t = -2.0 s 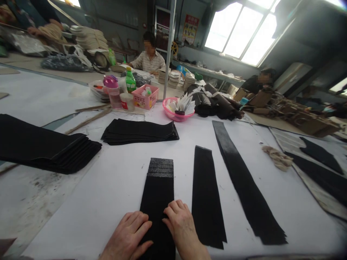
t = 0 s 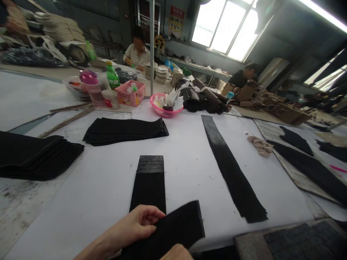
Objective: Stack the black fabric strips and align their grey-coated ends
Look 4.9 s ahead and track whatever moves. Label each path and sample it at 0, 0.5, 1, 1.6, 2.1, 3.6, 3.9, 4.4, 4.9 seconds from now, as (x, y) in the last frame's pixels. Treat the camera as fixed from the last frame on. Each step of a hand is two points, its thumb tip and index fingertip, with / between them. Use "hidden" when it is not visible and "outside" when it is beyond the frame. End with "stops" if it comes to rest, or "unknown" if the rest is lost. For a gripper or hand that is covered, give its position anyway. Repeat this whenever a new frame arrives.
notched black fabric piece: (165, 235) (152, 232) (144, 224) (148, 211) (149, 209) (148, 206) (148, 205) stops
left hand: (159, 230)/(165, 218) (136, 229)/(142, 215) (135, 231)/(142, 212) (140, 176)/(135, 185) stops

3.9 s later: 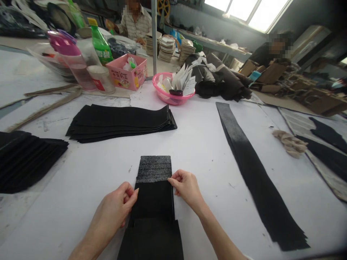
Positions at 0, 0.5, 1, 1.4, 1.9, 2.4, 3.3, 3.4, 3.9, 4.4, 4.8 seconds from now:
notched black fabric piece: (152, 228) (152, 227) (152, 224) (153, 224) (153, 227) (153, 234) (151, 239) stops
left hand: (138, 189)/(132, 200) (139, 190)/(132, 201) (138, 190)/(132, 201) (138, 190)/(132, 201) (135, 190)/(139, 181) (144, 193)/(157, 181) (148, 186)/(149, 189) (148, 186)/(148, 189) (144, 184)/(150, 175) (144, 184)/(149, 181) (147, 185)/(150, 181)
right hand: (170, 179)/(172, 182) (171, 179)/(172, 182) (171, 179)/(173, 180) (171, 178)/(173, 179) (170, 178)/(173, 179) (177, 172)/(178, 172) (161, 178)/(161, 176) (161, 178)/(160, 176) (160, 180)/(159, 179) (160, 179)/(156, 178) (161, 180)/(153, 179)

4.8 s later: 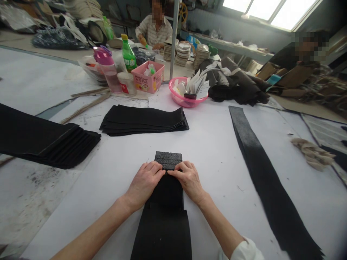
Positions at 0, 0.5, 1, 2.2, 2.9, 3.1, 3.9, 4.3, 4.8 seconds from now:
left hand: (162, 176)/(165, 173) (160, 177)/(165, 171) (158, 177)/(166, 172) (157, 179)/(164, 172) (160, 179)/(171, 172) (161, 180)/(173, 172) (165, 179)/(177, 173) stops
right hand: (174, 173)/(167, 172) (173, 176)/(167, 172) (172, 177)/(166, 172) (172, 177)/(165, 172) (181, 178)/(175, 172) (182, 177)/(176, 173) (185, 177)/(180, 174) (184, 178)/(180, 174) (190, 175)/(181, 174)

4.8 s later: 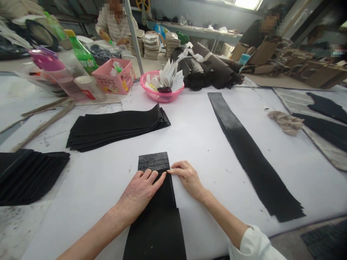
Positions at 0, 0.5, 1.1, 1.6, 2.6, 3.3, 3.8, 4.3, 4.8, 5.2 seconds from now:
notched black fabric piece: (157, 218) (156, 219) (152, 222) (149, 219) (146, 221) (144, 222) (147, 217) (147, 218) (151, 217) (152, 225)
left hand: (151, 182)/(165, 173) (150, 183)/(160, 174) (136, 190)/(140, 180) (134, 190)/(137, 184) (130, 190)/(134, 186) (131, 190)/(136, 176) (132, 191)/(136, 182) (131, 191)/(137, 177) (131, 192)/(137, 179) (133, 192)/(137, 182)
right hand: (176, 172)/(167, 173) (172, 178)/(165, 172) (155, 182)/(145, 176) (156, 182)/(142, 175) (156, 180)/(138, 177) (153, 181)/(140, 176) (154, 180)/(141, 176) (154, 181)/(144, 175) (167, 179)/(159, 173) (156, 179)/(154, 175)

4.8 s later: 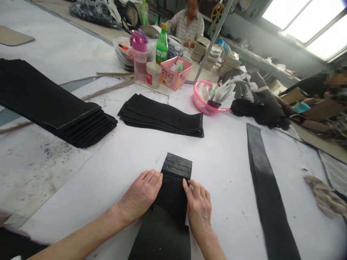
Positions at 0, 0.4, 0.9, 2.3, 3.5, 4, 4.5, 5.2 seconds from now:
notched black fabric piece: (166, 220) (165, 228) (161, 243) outside (190, 192) (161, 153) (162, 106) (162, 118)
left hand: (154, 185)/(163, 175) (156, 185)/(162, 178) (169, 189)/(170, 185) (171, 220)/(168, 223) (174, 217)/(174, 200) (142, 160)/(146, 158) (152, 94)/(151, 92) (159, 105)/(154, 104)
right hand: (189, 191)/(183, 180) (180, 185)/(180, 181) (179, 192)/(182, 195) (177, 216)/(178, 224) (206, 175)/(202, 183) (224, 131)/(215, 134) (208, 116)/(205, 121) (204, 125)/(205, 124)

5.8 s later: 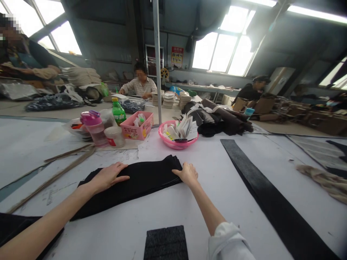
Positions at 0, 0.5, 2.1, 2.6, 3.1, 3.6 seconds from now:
stack of black fabric pieces: (131, 185) (132, 185) outside outside outside outside
right hand: (174, 170)/(183, 167) (173, 171)/(177, 169) (66, 243)/(85, 229) outside (4, 225)/(28, 208) (0, 227)/(31, 205)

